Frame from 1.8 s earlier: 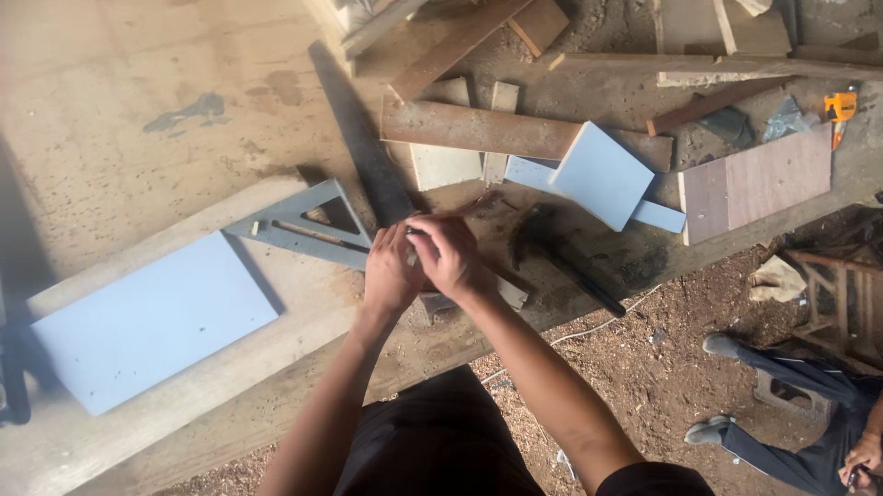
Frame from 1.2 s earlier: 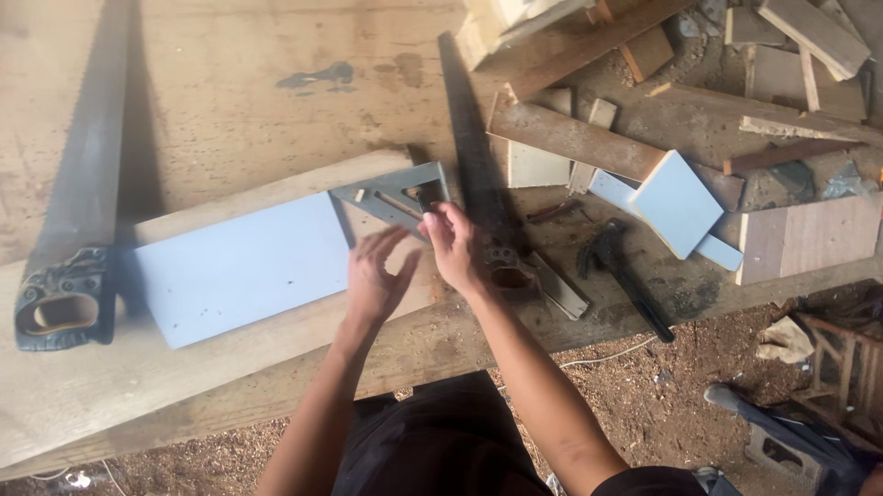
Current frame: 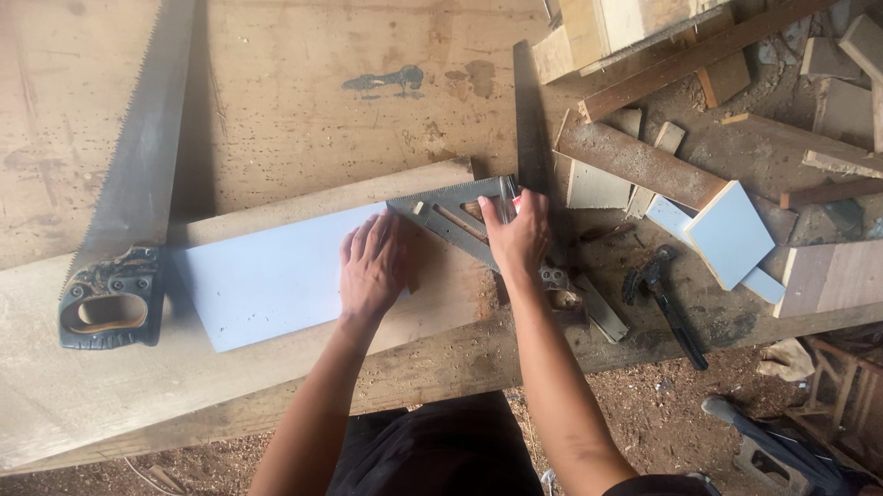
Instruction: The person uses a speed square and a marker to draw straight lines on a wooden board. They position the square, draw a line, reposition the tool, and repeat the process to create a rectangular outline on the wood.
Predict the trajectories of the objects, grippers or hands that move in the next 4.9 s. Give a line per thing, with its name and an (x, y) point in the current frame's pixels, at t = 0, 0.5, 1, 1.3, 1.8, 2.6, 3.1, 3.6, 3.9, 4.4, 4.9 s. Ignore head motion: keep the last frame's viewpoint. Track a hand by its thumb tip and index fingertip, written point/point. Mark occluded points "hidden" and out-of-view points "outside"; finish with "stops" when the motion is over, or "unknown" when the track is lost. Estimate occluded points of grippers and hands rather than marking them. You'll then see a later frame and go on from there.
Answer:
white marker pen: (509, 203) (508, 205) (506, 205) (504, 208) (503, 210) (501, 208) (503, 208) (490, 196) (453, 206) (459, 208) (442, 233)
black marker cap: (505, 185) (500, 186) (497, 187) (495, 190) (494, 193) (492, 192) (494, 192) (484, 184) (443, 194) (452, 197) hidden
left hand: (402, 247)/(390, 214) (402, 247)/(387, 205) (398, 243)/(386, 208) (398, 245)/(389, 220) (397, 246)/(387, 219) (403, 247)/(392, 206) (396, 253)/(396, 210) (403, 244)/(399, 209) (403, 243)/(401, 205) stops
right hand: (483, 201)/(515, 200) (497, 201)/(504, 195) (500, 200)/(506, 190) (501, 200)/(507, 187) (502, 207)/(509, 187) (501, 204)/(505, 186) (501, 198)/(507, 183) (484, 194)/(484, 187) (454, 208)/(453, 200) (456, 207)/(453, 209) (441, 229)/(435, 232)

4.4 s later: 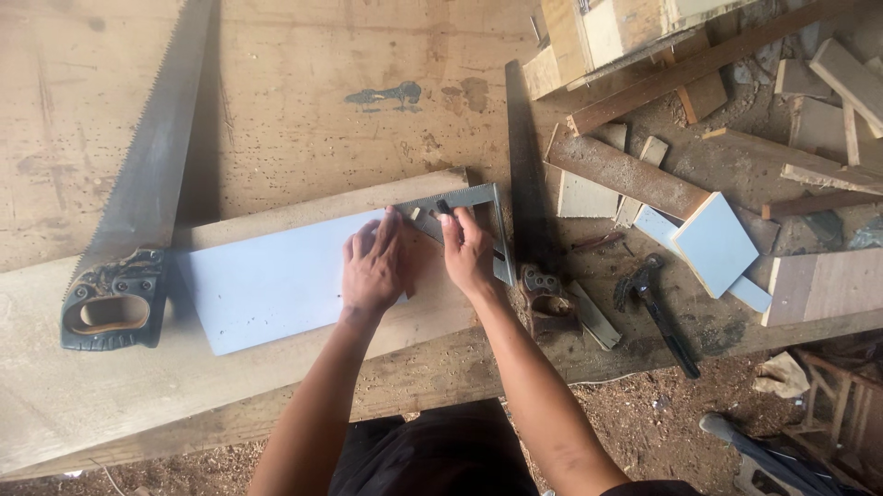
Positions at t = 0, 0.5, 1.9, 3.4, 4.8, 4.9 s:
white marker pen: (450, 219) (433, 243) (439, 202) (444, 226) (416, 179) (417, 178)
right hand: (447, 218)/(444, 221) (433, 239)/(426, 242) (437, 213)/(432, 202) (423, 218)/(433, 189) (390, 187)/(400, 188) (390, 186)/(398, 189)

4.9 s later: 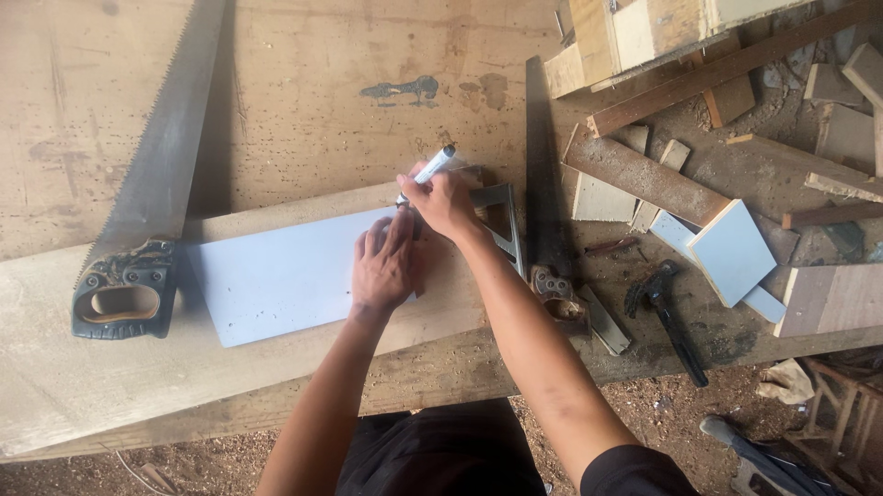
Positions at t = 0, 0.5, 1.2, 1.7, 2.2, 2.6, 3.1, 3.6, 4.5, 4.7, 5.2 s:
white marker pen: (429, 172) (425, 171) (448, 168) (435, 174) (419, 174) (421, 168) (459, 162) (468, 161) (475, 163) (528, 194) (560, 287)
right hand: (401, 180)/(410, 183) (401, 179)/(411, 181) (426, 177)/(434, 181) (409, 181)/(416, 187) (394, 184)/(403, 190) (400, 180)/(411, 182) (436, 170)/(447, 170) (446, 167)/(451, 170) (448, 163)/(450, 175) (512, 177)/(500, 173) (549, 270)/(543, 254)

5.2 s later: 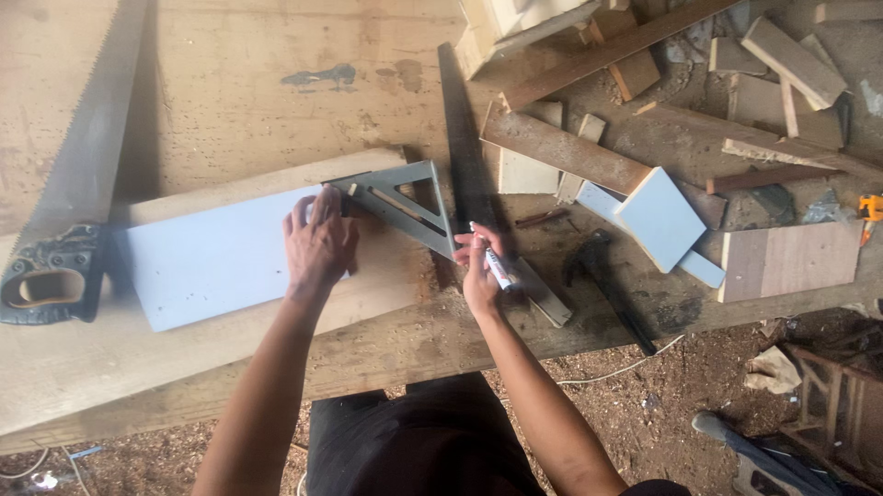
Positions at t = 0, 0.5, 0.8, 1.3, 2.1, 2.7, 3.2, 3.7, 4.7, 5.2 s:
white marker pen: (491, 259) (491, 254) (460, 267) (439, 265) (464, 236) (463, 232) (462, 231) (462, 230) (405, 226) (409, 225)
black marker cap: hidden hidden hidden (359, 204) (355, 215) (352, 224) (286, 162) (196, 79) stops
tiny pale wood block: (352, 189) (352, 189) (352, 189) (368, 176) (266, 186) stops
left hand: (354, 223)/(332, 193) (338, 263)/(314, 235) (354, 240)/(345, 213) (389, 223)/(373, 185) (339, 227)/(306, 197) (376, 233)/(356, 205) (321, 223)/(287, 190) (362, 267)/(336, 230) (352, 244)/(335, 237) (352, 243)/(336, 237)
right hand: (477, 241)/(472, 227) (472, 241)/(474, 225) (444, 256)/(442, 239) (424, 255)/(424, 232) (453, 229)/(462, 205) (453, 226)/(462, 202) (453, 225)/(460, 202) (457, 221)/(459, 202) (397, 218)/(403, 200) (400, 213)/(408, 199)

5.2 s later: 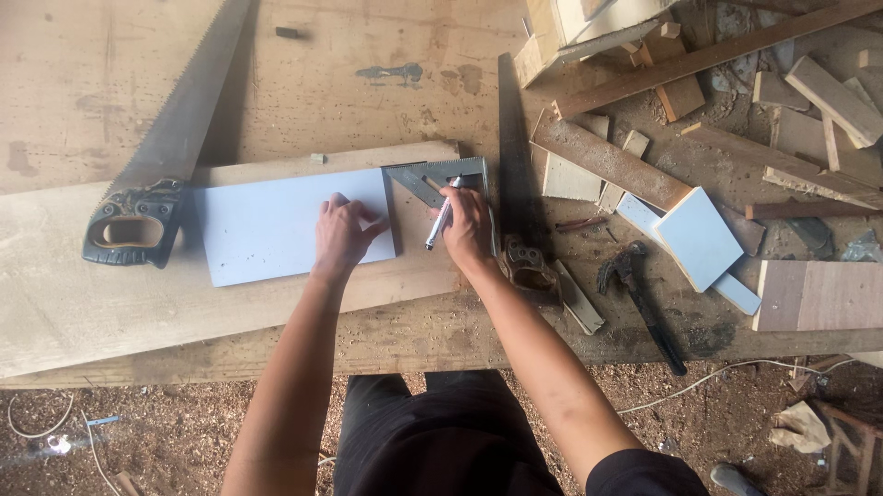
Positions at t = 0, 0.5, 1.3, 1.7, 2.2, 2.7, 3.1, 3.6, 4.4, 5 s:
gray metal speed square: (448, 187) (449, 192) (457, 221) (460, 242) (463, 259) stops
white marker pen: (441, 216) (443, 221) (455, 254) (458, 276) (461, 295) stops
right hand: (434, 205)/(444, 191) (436, 213)/(445, 196) (449, 244)/(456, 230) (451, 263)/(459, 251) (453, 286)/(461, 271) stops

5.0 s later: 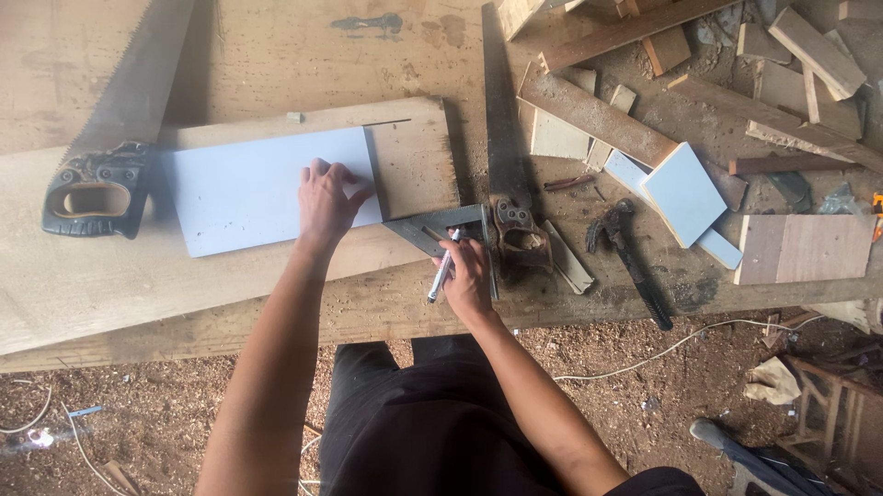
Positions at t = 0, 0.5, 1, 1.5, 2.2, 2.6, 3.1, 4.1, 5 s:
white marker pen: (443, 267) (444, 269) (445, 268) (449, 266) (440, 256) (438, 257) (426, 237) (429, 244) (428, 247)
right hand: (437, 261)/(446, 242) (437, 261)/(445, 243) (437, 261)/(445, 244) (442, 258)/(449, 242) (435, 248)/(440, 231) (434, 248)/(441, 229) (414, 231)/(422, 212) (416, 238)/(424, 220) (416, 239)/(424, 223)

